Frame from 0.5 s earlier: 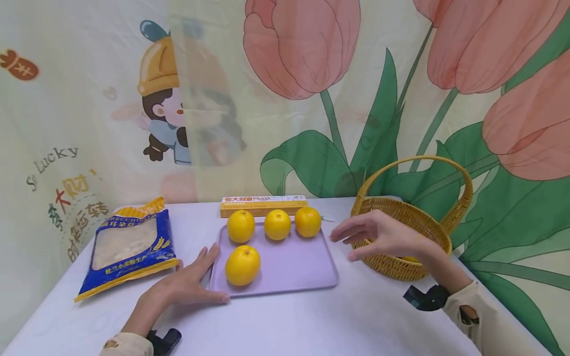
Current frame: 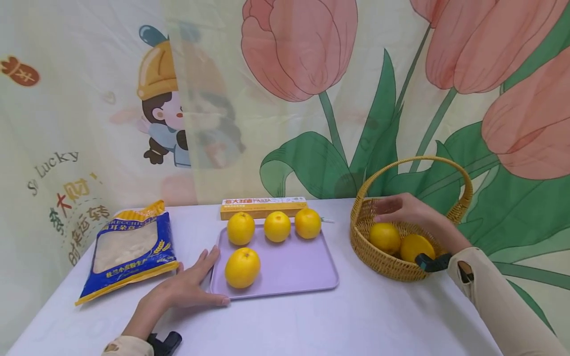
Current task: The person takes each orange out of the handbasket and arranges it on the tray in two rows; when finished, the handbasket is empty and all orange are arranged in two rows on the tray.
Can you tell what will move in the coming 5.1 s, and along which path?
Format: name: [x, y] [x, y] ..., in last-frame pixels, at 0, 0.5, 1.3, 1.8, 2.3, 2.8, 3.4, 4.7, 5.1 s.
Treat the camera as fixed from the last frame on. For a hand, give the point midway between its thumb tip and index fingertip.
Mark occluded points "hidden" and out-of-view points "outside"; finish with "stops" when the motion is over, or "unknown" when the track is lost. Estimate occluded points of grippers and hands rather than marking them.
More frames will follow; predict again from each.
orange: [385, 238] [385, 238] [377, 228] [374, 214] [380, 214] [364, 232] [310, 250] [288, 262] [288, 263]
right hand: [374, 212] [375, 222] [370, 223] [369, 209] [379, 209] [362, 228] [308, 246] [285, 260] [285, 260]

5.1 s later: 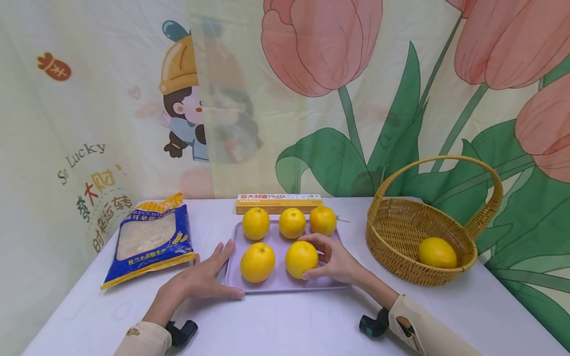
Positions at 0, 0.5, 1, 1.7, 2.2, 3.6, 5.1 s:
orange: [437, 255] [437, 255] [437, 255] [437, 255] [437, 255] [396, 221] [347, 247]
right hand: [299, 257] [298, 257] [311, 252] [410, 236] unknown

